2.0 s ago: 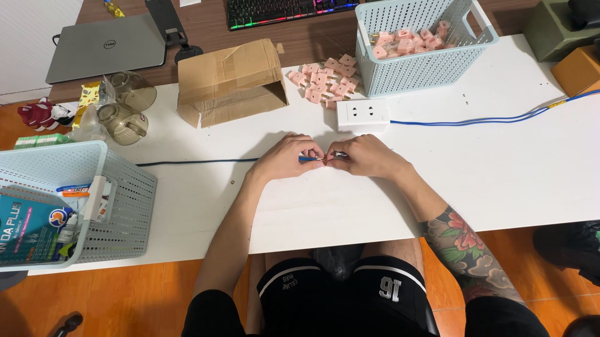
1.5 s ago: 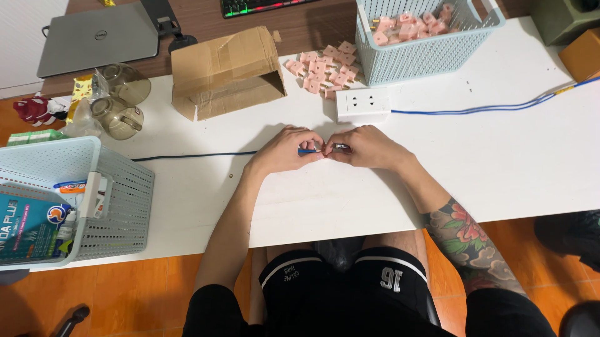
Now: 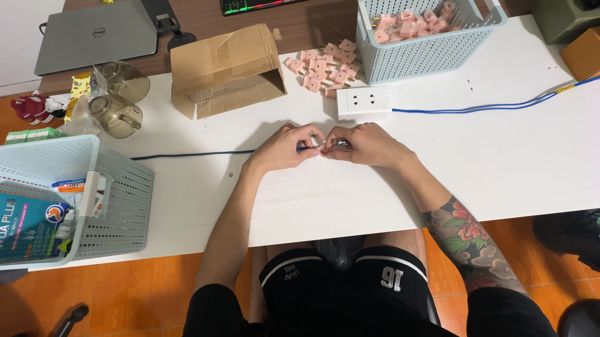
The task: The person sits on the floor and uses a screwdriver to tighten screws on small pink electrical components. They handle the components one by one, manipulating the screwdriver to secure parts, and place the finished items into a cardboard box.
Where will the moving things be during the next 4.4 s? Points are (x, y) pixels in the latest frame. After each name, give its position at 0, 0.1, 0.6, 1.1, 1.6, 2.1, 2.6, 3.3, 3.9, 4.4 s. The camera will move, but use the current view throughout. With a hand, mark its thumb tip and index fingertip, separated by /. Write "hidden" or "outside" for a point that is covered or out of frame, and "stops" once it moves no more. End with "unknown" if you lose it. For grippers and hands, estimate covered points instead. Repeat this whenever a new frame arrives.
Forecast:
clear-handled screwdriver: (341, 143) (342, 144) (344, 142) (344, 143) (344, 143) (344, 142) (351, 117) (350, 111) (340, 123) (339, 125)
small pink cord clamp: hidden hidden (305, 130) (305, 130) (305, 130) (305, 132) (321, 140) hidden hidden hidden
left hand: (319, 153)/(321, 142) (318, 152)/(320, 141) (318, 154)/(321, 148) (318, 153)/(322, 147) (282, 126)/(289, 131) (305, 140)/(305, 128) (323, 150)/(323, 139) (332, 157)/(331, 143) (330, 157)/(326, 147) (331, 158)/(324, 148)
right hand: (328, 156)/(332, 149) (330, 153)/(334, 149) (329, 157)/(333, 138) (331, 155)/(336, 143) (332, 155)/(336, 142) (334, 156)/(336, 142) (354, 126)/(336, 105) (340, 117)/(339, 88) (338, 123)/(332, 106) (339, 125)/(329, 112)

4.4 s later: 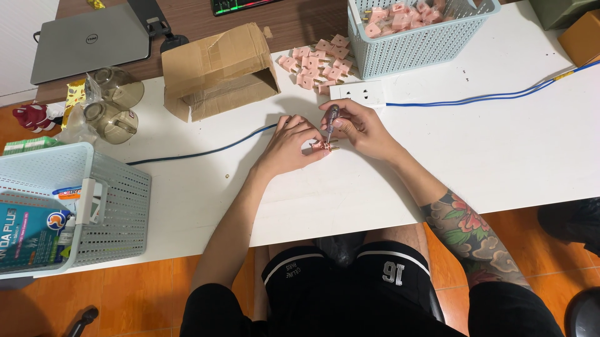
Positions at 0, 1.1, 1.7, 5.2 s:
clear-handled screwdriver: (331, 122) (329, 129) (329, 127) (341, 137)
right hand: (331, 122)/(320, 109) (325, 131)/(321, 114) (324, 128)/(321, 112) (332, 148)/(328, 134)

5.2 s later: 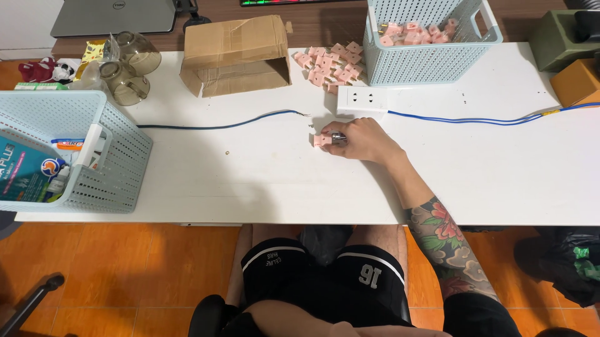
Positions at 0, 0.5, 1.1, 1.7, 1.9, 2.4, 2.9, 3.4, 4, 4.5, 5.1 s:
pink electrical plug: (322, 140) (323, 140) (324, 142) (326, 145) (327, 143) (327, 144) (325, 145) (325, 139) (329, 125) stops
clear-handled screwdriver: (338, 138) (339, 137) (341, 138) (344, 140) (343, 139) (345, 138) (343, 139) (342, 136) (346, 127) stops
right hand: (328, 147)/(327, 133) (330, 147)/(328, 131) (332, 149)/(328, 135) (334, 152)/(330, 138) (333, 150)/(330, 136) (335, 150)/(336, 137) (331, 151)/(333, 139) (328, 146)/(333, 135) (330, 135)/(338, 122) (330, 137)/(338, 125) (330, 132)/(338, 122)

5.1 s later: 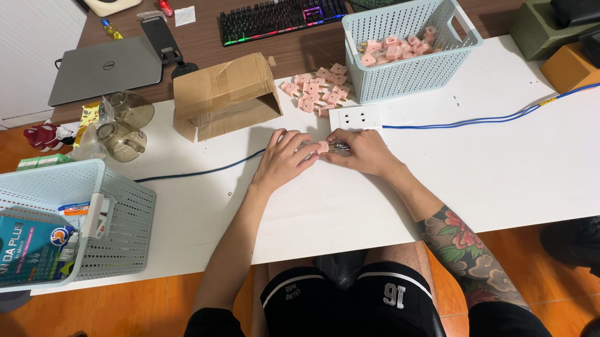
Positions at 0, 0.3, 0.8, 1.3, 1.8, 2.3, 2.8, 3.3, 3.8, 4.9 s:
pink electrical plug: (322, 147) (315, 141) (289, 114) (297, 118) (294, 118) (297, 122) (309, 128) (312, 131) (315, 133) (289, 118)
clear-handled screwdriver: (340, 147) (340, 143) (318, 150) (319, 148) (321, 148) (325, 141) (329, 137) (329, 136) (336, 128) (325, 128)
left hand: (318, 154)/(317, 148) (310, 145)/(315, 139) (287, 124)/(284, 111) (295, 127)/(292, 116) (294, 126)/(292, 115) (297, 129)/(296, 119) (312, 137)/(310, 128) (310, 135)/(312, 129) (309, 136)/(313, 131) (281, 123)/(282, 119)
right hand: (325, 155)/(330, 144) (324, 151)/(327, 135) (309, 152)/(309, 146) (311, 152)/(312, 147) (314, 151)/(313, 146) (319, 144)/(316, 137) (324, 140)/(323, 133) (324, 140)/(323, 132) (319, 136)/(329, 125) (325, 133)/(325, 124)

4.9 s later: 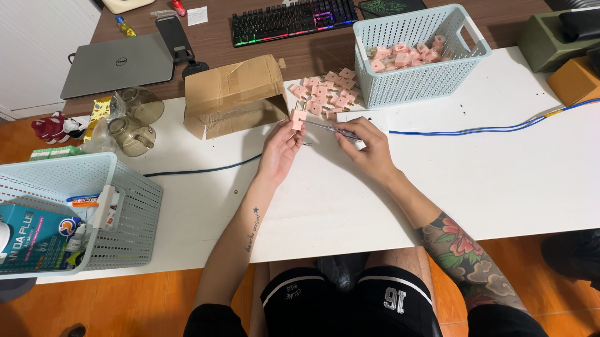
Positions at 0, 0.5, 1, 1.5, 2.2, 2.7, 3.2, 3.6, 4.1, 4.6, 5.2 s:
left hand: (290, 124)/(292, 120) (293, 124)/(295, 120) (294, 125)/(295, 120) (299, 130)/(299, 123) (301, 127)/(301, 119) (295, 126)/(298, 119) (304, 132)/(302, 125) stops
right hand: (335, 136)/(335, 127) (335, 137)/(332, 130) (337, 135)/(336, 126) (338, 133)/(338, 128) (332, 138)/(337, 130) (331, 136)/(334, 132) (331, 136)/(335, 129) (330, 137)/(334, 130) (330, 138)/(330, 133) (332, 134)/(329, 132) (325, 144)/(329, 135)

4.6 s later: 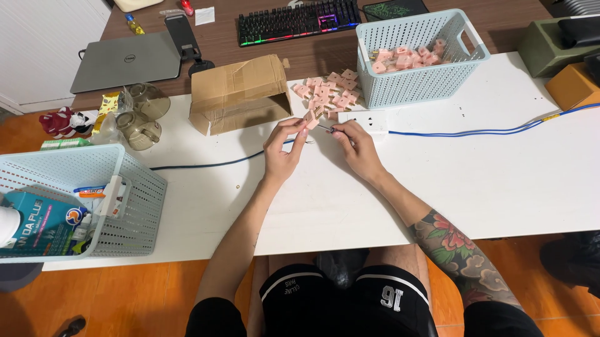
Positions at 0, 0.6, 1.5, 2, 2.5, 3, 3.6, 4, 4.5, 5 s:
pink electrical plug: (311, 120) (310, 119) (306, 119) (301, 122) (301, 121) (310, 132) (313, 133) (251, 117) hidden hidden
clear-handled screwdriver: (335, 131) (335, 135) (335, 132) (325, 137) (322, 139) (324, 162) (326, 158) stops
left hand: (305, 131)/(305, 124) (304, 131)/(305, 124) (300, 130)/(300, 126) (294, 130)/(295, 126) (294, 128)/(293, 125) (303, 136)/(299, 131) (287, 134)/(281, 117) (252, 130)/(242, 122) (256, 137)/(246, 126) (256, 140)/(246, 129)
right hand: (334, 132)/(331, 130) (327, 142)/(331, 133) (329, 138)/(332, 132) (328, 142)/(325, 144) (326, 145)/(323, 151) (321, 163)/(325, 150) (315, 139)/(317, 128) (256, 119)/(256, 111) (230, 102)/(231, 99) (218, 105)/(220, 98)

